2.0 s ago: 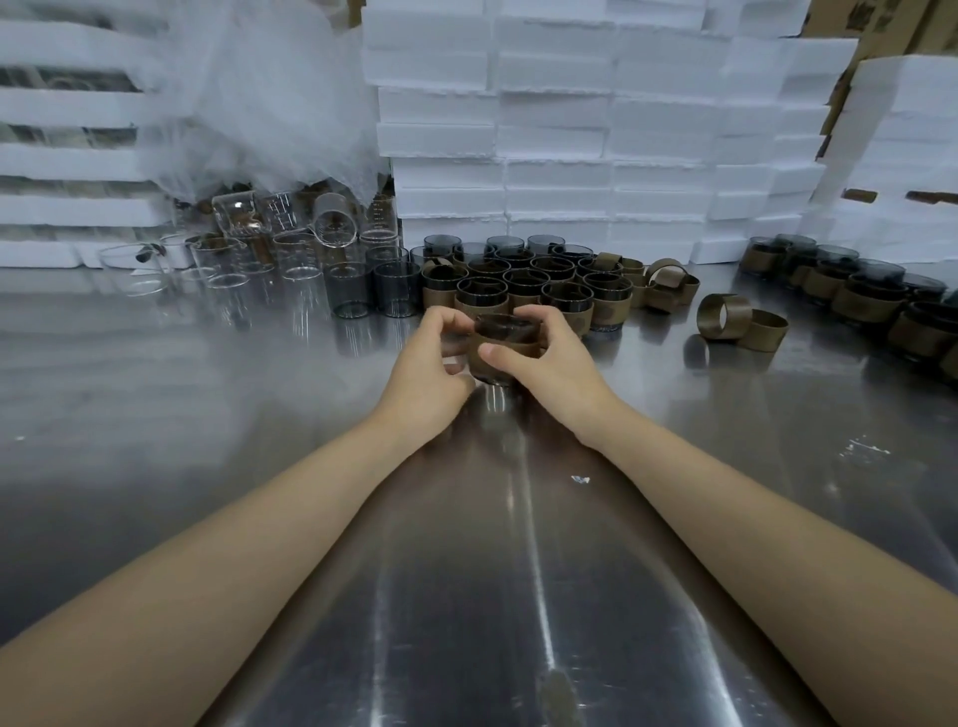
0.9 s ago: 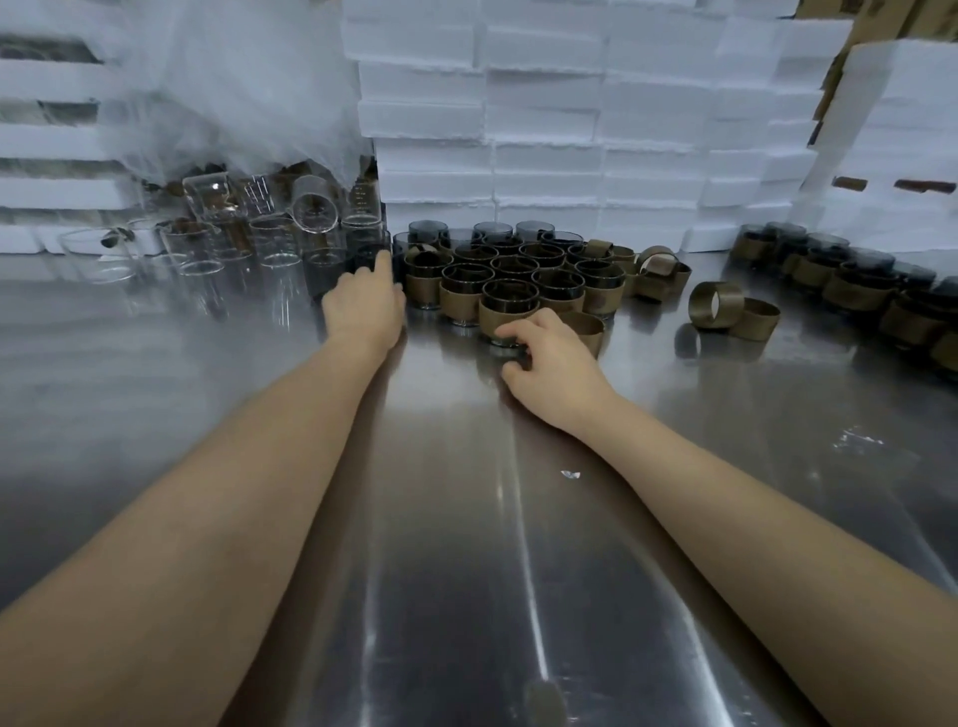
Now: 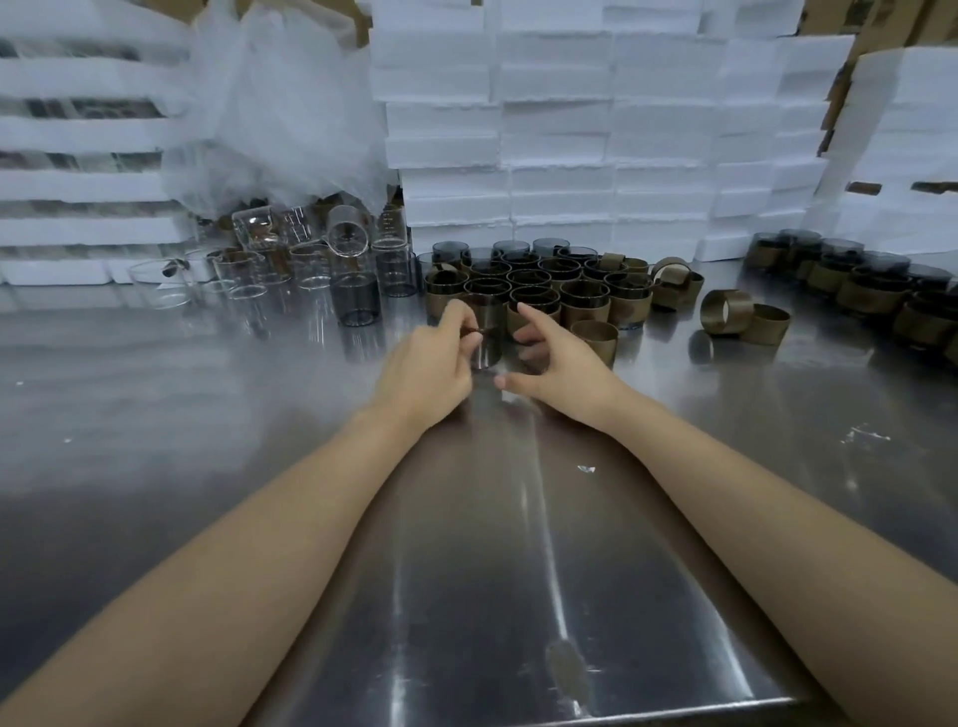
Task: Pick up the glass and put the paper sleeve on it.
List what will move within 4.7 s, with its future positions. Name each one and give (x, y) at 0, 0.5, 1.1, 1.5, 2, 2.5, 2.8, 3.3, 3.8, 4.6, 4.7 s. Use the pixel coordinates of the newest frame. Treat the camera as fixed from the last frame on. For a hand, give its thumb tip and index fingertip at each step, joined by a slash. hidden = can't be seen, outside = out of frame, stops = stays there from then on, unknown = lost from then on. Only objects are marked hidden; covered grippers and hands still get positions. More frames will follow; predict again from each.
smoked glass cup: (482, 331) (537, 314) (514, 327) (502, 343) (503, 344) (526, 330) (524, 328) (522, 338) (507, 334) stops
left hand: (469, 331)/(465, 324) (509, 330)/(513, 302) (492, 303)/(500, 308) (504, 308)/(489, 315) (539, 351)/(496, 316) (516, 354)/(517, 318) (470, 297)/(514, 301) (544, 341)/(537, 303) (543, 332)/(527, 307) (476, 295)/(501, 317) (479, 297)/(506, 294)
right hand: (493, 382)/(517, 304) (504, 349)/(527, 283) (498, 368)/(504, 295) (490, 386)/(489, 300) (494, 397)/(489, 308) (505, 383)/(510, 313) (503, 368)/(512, 309) (527, 298)/(477, 334) (523, 301)/(485, 356) (484, 334)/(471, 341) (482, 354)/(486, 335)

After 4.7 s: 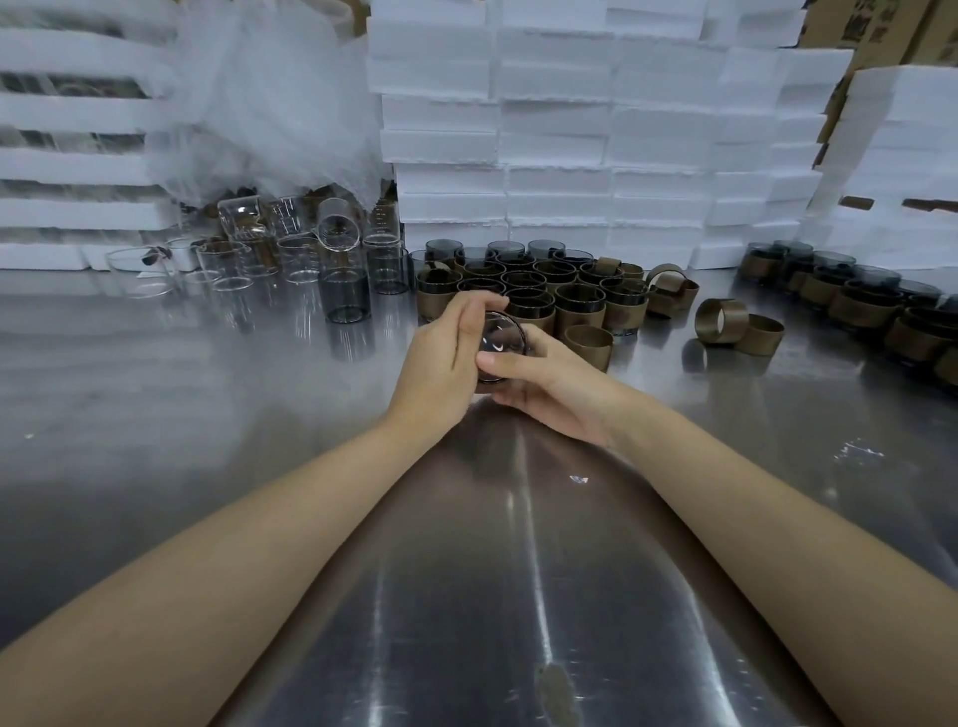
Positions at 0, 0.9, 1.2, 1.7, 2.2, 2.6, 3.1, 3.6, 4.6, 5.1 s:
smoked glass cup: (500, 345) (521, 348) (477, 357) (488, 348) (490, 324) (509, 322) (505, 330) (493, 312) (480, 336) (492, 353)
brown paper sleeve: (588, 346) (588, 346) (588, 346) (588, 346) (588, 346) (588, 346) (588, 346) (588, 346) (560, 316) (514, 330)
left hand: (473, 298)/(501, 297) (509, 313)/(508, 262) (424, 271)/(464, 265) (441, 282)/(500, 318) (519, 312)/(510, 335) (490, 299)/(526, 322) (526, 330)/(511, 346) (470, 292)/(508, 326) (502, 372)/(479, 309) (505, 387)/(518, 315)
right hand: (474, 358)/(478, 338) (485, 372)/(486, 325) (465, 400)/(470, 341) (488, 394)/(483, 326) (488, 382)/(522, 281) (483, 363)/(535, 273) (492, 372)/(554, 276) (478, 388)/(473, 357) (576, 322)/(564, 335) (539, 311)/(520, 325)

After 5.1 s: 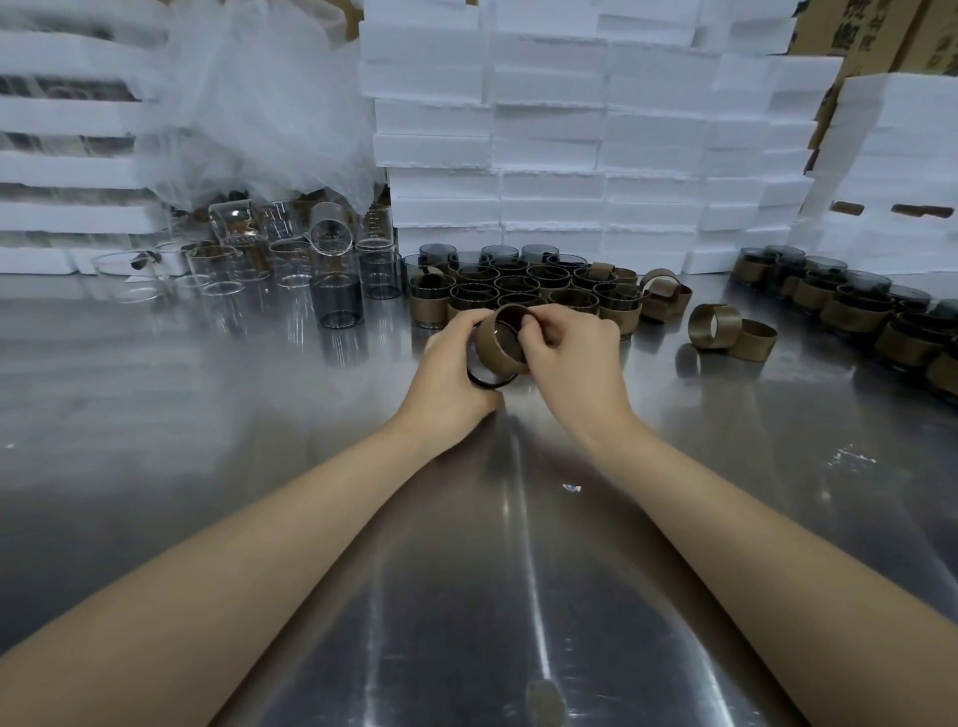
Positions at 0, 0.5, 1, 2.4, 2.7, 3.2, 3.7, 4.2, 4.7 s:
smoked glass cup: (485, 360) (490, 356) (487, 354) (505, 341) (507, 336) (504, 328) (507, 341) (501, 343) (535, 351)
brown paper sleeve: (504, 340) (502, 342) (494, 344) (505, 331) (507, 327) (505, 331) (506, 342) (501, 344) (533, 359)
left hand: (498, 394)/(511, 321) (510, 362)/(513, 320) (479, 369)/(494, 324) (477, 299)/(503, 315) (471, 295)/(501, 316) (506, 325)/(516, 317) (516, 384)/(500, 306) (516, 380)/(497, 312) (503, 394)/(511, 338)
right hand: (532, 317)/(513, 332) (524, 322)/(519, 340) (514, 320)/(505, 333) (532, 291)/(494, 312) (540, 287)/(493, 307) (534, 293)/(510, 290) (544, 311)/(497, 322) (510, 304)/(497, 305) (516, 355)/(555, 311)

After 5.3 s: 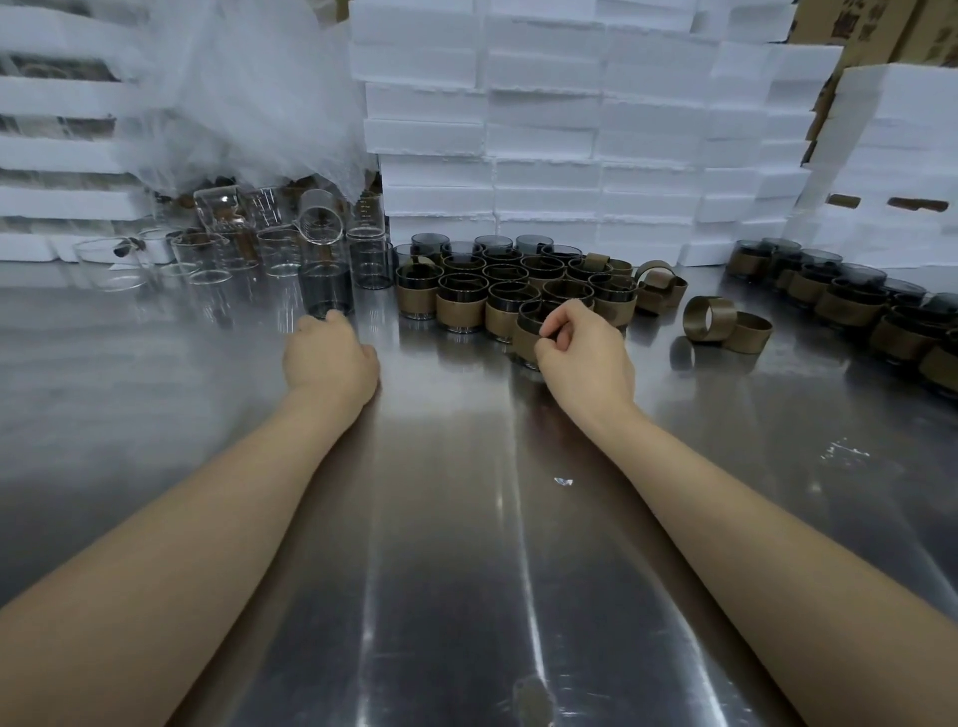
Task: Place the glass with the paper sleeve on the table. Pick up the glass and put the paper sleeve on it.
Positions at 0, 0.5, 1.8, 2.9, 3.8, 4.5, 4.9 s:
smoked glass cup: (537, 334) (541, 305) stops
brown paper sleeve: (531, 342) (543, 319) stops
smoked glass cup: (325, 289) (325, 282) (527, 315) (503, 340) (512, 332) (514, 322) (511, 303)
left hand: (354, 341)/(330, 336) (340, 299)/(316, 244) (535, 347)/(508, 292) (495, 310)/(474, 318) (523, 369)/(500, 314) (445, 300)/(476, 317) (490, 292)/(502, 261)
right hand: (554, 343)/(541, 333) (539, 352)/(523, 330) (493, 351)/(529, 285) (502, 379)/(492, 303) (499, 384)/(513, 324) (494, 368)/(509, 308) (535, 267)/(493, 328)

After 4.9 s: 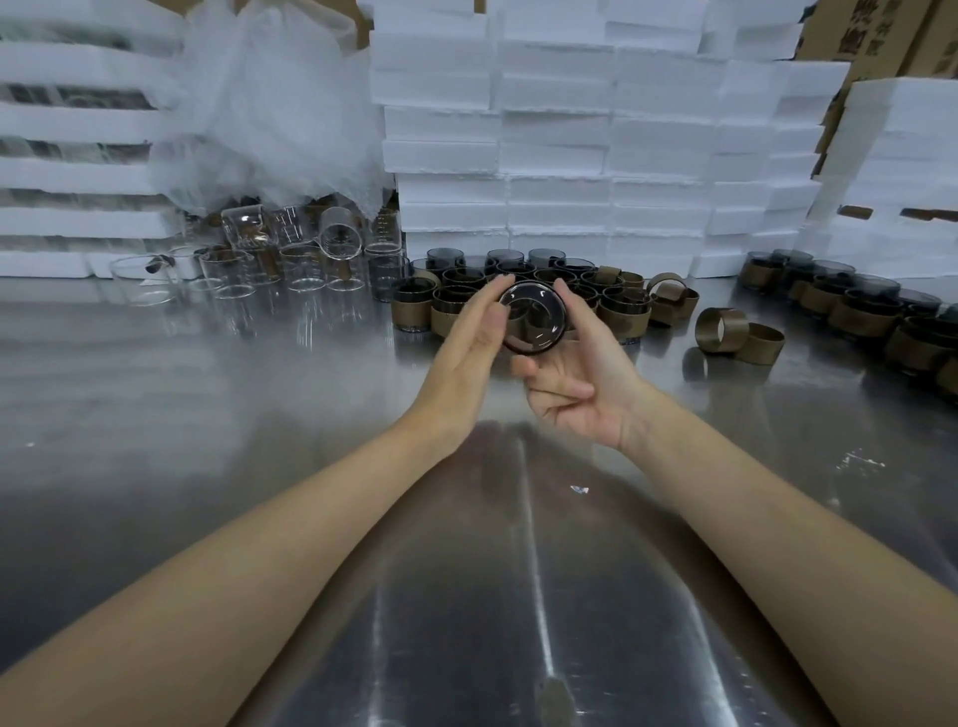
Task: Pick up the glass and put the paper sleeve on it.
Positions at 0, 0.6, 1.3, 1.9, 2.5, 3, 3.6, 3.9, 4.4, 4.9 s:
smoked glass cup: (530, 316) (517, 334) (500, 340) (500, 345) (493, 347) (498, 348) (513, 329) (554, 356) (487, 366) (529, 321)
left hand: (508, 305)/(518, 275) (521, 322)/(530, 300) (542, 348)/(522, 312) (464, 289)/(516, 318) (528, 327)/(517, 314) (483, 309)/(494, 295) (464, 319)/(469, 261) (530, 360)/(567, 318) (455, 288)/(482, 271) (528, 306)/(540, 330)
right hand: (550, 281)/(510, 340) (528, 298)/(518, 363) (520, 313)/(488, 361) (516, 319)/(493, 363) (526, 326)/(492, 358) (513, 322)/(486, 367) (487, 377)/(502, 335) (520, 360)/(527, 328) (476, 397)/(498, 361) (524, 373)/(517, 303)

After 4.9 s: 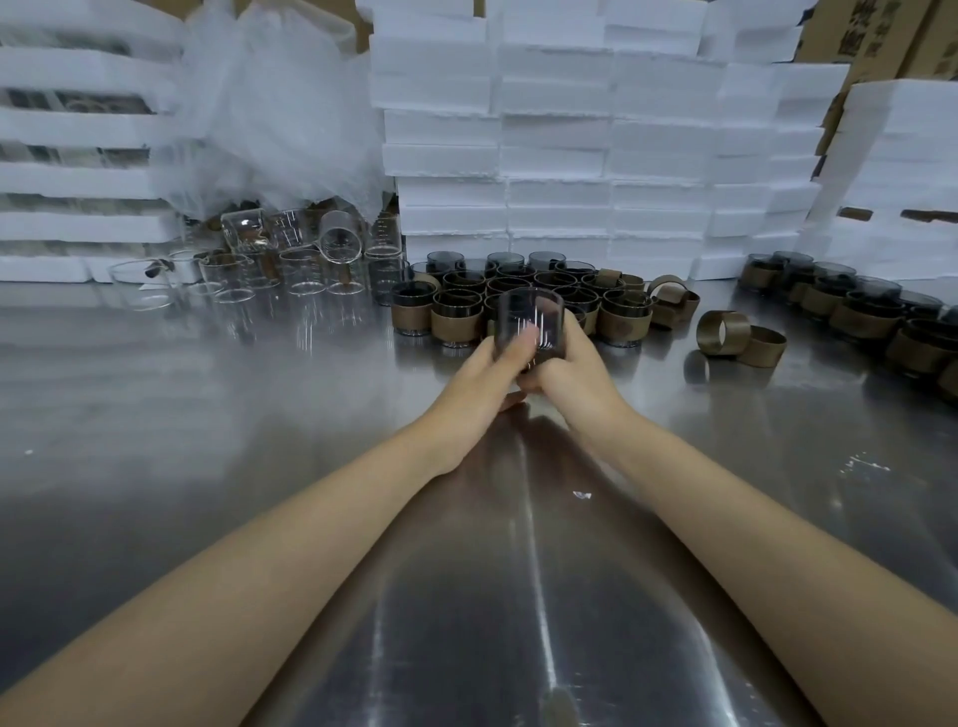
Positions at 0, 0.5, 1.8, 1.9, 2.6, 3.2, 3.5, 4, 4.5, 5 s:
smoked glass cup: (530, 325) (500, 334) (498, 330) (502, 332) (500, 359) (527, 363) (538, 363) (532, 355) (532, 364) (526, 360)
brown paper sleeve: (723, 333) (723, 333) (723, 333) (723, 333) (723, 333) (723, 333) (723, 333) (722, 325) (649, 309) (564, 359)
left hand: (529, 311)/(541, 334) (519, 340)/(487, 347) (502, 321)/(514, 338) (519, 331)/(508, 338) (482, 312)/(503, 323) (563, 394)/(536, 327) (572, 403)/(538, 329) (561, 382)/(523, 325) (560, 399)/(538, 335) (555, 395)/(536, 327)
right hand: (525, 377)/(518, 307) (508, 397)/(536, 291) (489, 382)/(522, 282) (492, 379)/(509, 291) (479, 397)/(486, 302) (554, 316)/(536, 369) (590, 297)/(569, 348) (676, 348)/(713, 349) (676, 320)/(662, 303) (581, 323)/(555, 309)

